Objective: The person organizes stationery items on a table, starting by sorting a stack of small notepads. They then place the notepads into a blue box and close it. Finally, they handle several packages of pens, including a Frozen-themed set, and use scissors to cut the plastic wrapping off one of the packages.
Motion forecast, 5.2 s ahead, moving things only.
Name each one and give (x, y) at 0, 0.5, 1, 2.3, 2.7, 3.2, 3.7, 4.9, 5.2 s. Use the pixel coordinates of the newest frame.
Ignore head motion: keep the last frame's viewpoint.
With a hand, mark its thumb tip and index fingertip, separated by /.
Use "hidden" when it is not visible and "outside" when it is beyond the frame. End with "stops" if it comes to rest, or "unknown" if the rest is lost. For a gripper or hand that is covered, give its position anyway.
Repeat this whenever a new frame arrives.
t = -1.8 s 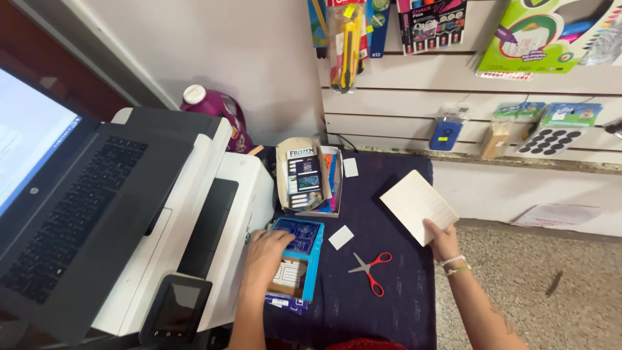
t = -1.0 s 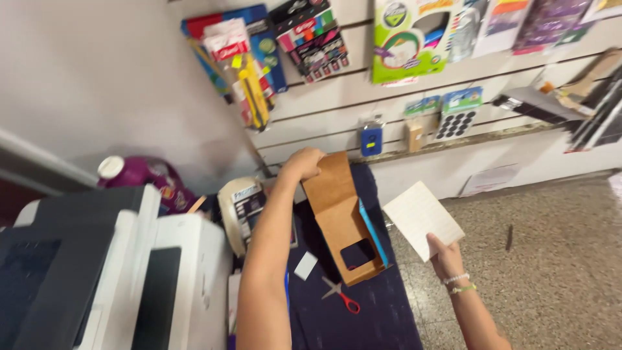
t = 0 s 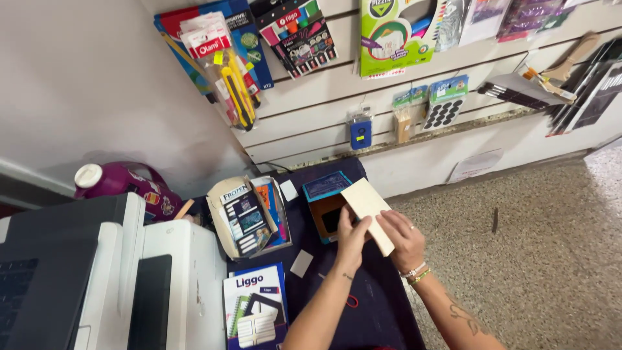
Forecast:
blue cardboard box: (327, 206) (327, 206) (327, 206) (319, 200) (319, 200) (329, 193) (336, 201) stops
stack of cream label sheets: (370, 214) (381, 229) (378, 233) (335, 177) (342, 189) (336, 202) stops
left hand: (370, 214)/(357, 201) (361, 234)/(359, 221) (360, 236)/(356, 224) (301, 207)/(303, 166) (308, 209)/(303, 173) (309, 211)/(304, 175) (319, 206)/(312, 185) (320, 204)/(306, 175) (319, 204)/(303, 172)
right hand: (383, 227)/(377, 217) (390, 240)/(395, 220) (386, 238)/(390, 235) (343, 185)/(344, 174) (349, 193)/(354, 181) (344, 204)/(348, 185) (343, 209)/(349, 183) (350, 242)/(348, 210) (361, 248)/(356, 228)

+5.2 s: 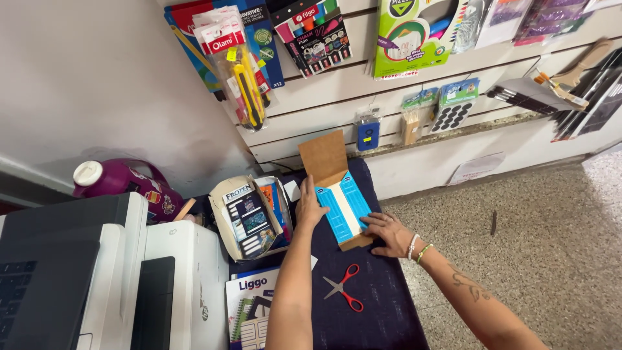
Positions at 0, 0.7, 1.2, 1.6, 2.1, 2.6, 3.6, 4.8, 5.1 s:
left hand: (326, 208)/(310, 175) (324, 216)/(336, 208) (339, 229)/(335, 208) (344, 236)/(337, 207) (340, 221)/(338, 202) (339, 227)/(338, 208) (339, 211)/(337, 208) (340, 223)/(313, 211) (346, 216)/(331, 215)
right hand: (370, 255)/(364, 234) (363, 232)/(366, 227) (361, 231)/(369, 215) (369, 239)/(369, 236) (358, 229)/(377, 202) (374, 224)/(380, 203) (370, 225)/(382, 211) (371, 250)/(370, 248) (370, 251)/(369, 249)

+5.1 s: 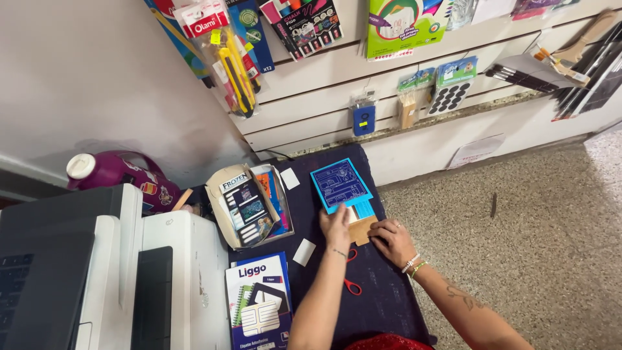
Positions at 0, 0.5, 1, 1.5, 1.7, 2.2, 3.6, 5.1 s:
left hand: (344, 202)/(329, 201) (349, 202)/(333, 194) (348, 202)/(339, 197) (350, 205)/(340, 198) (350, 206)/(341, 199) (345, 207)/(330, 191) (344, 213)/(347, 194) (351, 225)/(344, 209)
right hand: (369, 236)/(368, 234) (365, 243)/(363, 235) (356, 220)/(358, 216) (360, 217)/(361, 215) (361, 217)/(361, 211) (356, 227)/(354, 208) (356, 224)/(355, 208) (361, 226)/(363, 199)

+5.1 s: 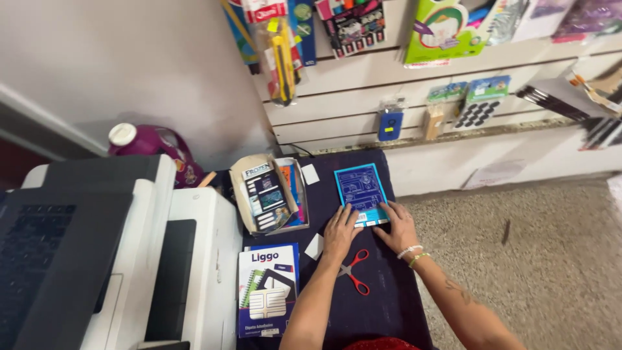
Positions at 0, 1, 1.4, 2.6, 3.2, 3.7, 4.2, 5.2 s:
blue cardboard box: (362, 194) (281, 282) (267, 288) (277, 282) stops
stack of Frozen sticker packs: (265, 196) (265, 196) (265, 196) (266, 184) (275, 190) (276, 186) (276, 187) (272, 179)
left hand: (364, 226)/(359, 209) (261, 264)/(255, 256) (249, 276)/(252, 271) (284, 192)/(258, 186) (276, 183)/(250, 183) (281, 183)/(256, 179) (281, 183)/(256, 181) (272, 174)/(254, 157)
right hand: (374, 228)/(379, 202) (356, 234)/(350, 222) (364, 235)/(359, 228) (362, 245)/(357, 239) (292, 228)/(288, 205) (292, 228)/(288, 204) (293, 230)/(287, 204) (296, 230)/(294, 200)

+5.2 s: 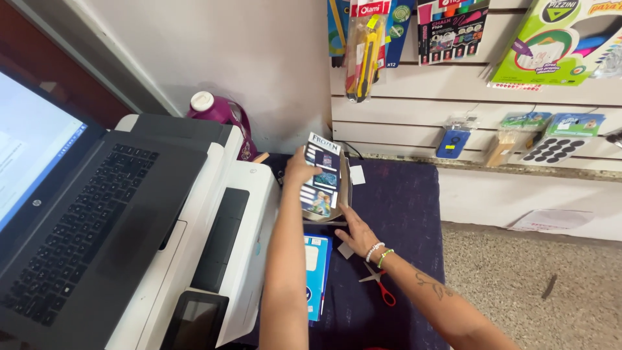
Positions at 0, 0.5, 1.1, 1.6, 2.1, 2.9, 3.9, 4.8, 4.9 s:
stack of Frozen sticker packs: (320, 176) (389, 219) (410, 268) (412, 269) (421, 270) (422, 269) (405, 258) (424, 266) (428, 267)
small red name label: hidden (332, 192) (335, 194) (345, 159) (398, 192) (394, 185) stops
sheet of blue-bordered labels: hidden hidden hidden (400, 245) (409, 239) (413, 231) (309, 254) (312, 259) (312, 259)
small blue Frozen name label: hidden hidden hidden hidden hidden hidden (355, 264) (359, 268) (375, 247)
left hand: (322, 172)/(308, 152) (390, 214)/(369, 186) (328, 207)/(334, 179) (337, 159)/(336, 144) (384, 183)/(387, 179) (409, 233)/(415, 234) (293, 256)/(288, 253) (366, 256)/(367, 252) (374, 234)/(376, 231)
right hand: (334, 230)/(337, 201) (392, 215)/(393, 211) (411, 268)/(410, 257) (419, 261)/(412, 255) (429, 262)/(422, 256) (428, 262)/(425, 254) (406, 250)/(408, 244) (429, 256)/(429, 251) (433, 258)/(431, 255)

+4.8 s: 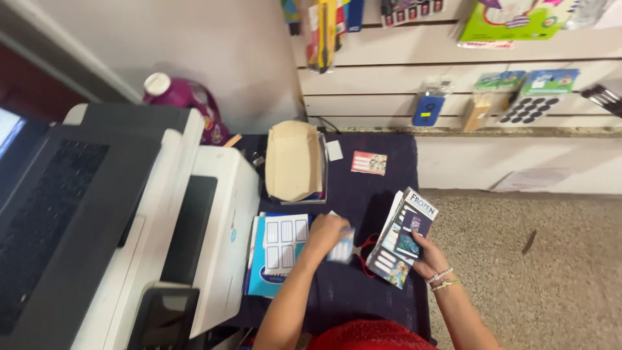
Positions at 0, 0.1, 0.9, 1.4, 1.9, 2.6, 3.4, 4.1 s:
stack of Frozen sticker packs: (403, 238) (407, 239) (411, 234) (419, 236) (419, 239) (419, 239) (410, 237) (420, 246)
small blue Frozen name label: (341, 245) (354, 224) (367, 173) (367, 173) (367, 173) (367, 173) (367, 173) hidden
plain white sheet: hidden hidden hidden (394, 195) (371, 197) (294, 154) (293, 172) (293, 172)
colorful cartoon sticker sheet: hidden hidden (388, 218) (401, 213) (409, 220) (408, 218) (389, 216) (378, 176)
left hand: (347, 233)/(348, 229) (352, 211)/(354, 207) (385, 180)/(387, 184) (389, 208)/(395, 211) (354, 198)/(359, 196) (275, 158)/(267, 143) (375, 209)/(377, 200) (367, 176)/(363, 170)
right hand: (408, 228)/(408, 223) (412, 230)/(410, 227) (417, 226)/(414, 224) (425, 226)/(421, 224) (428, 231)/(419, 227) (425, 230)/(415, 227) (415, 230)/(412, 223) (426, 237)/(425, 232)

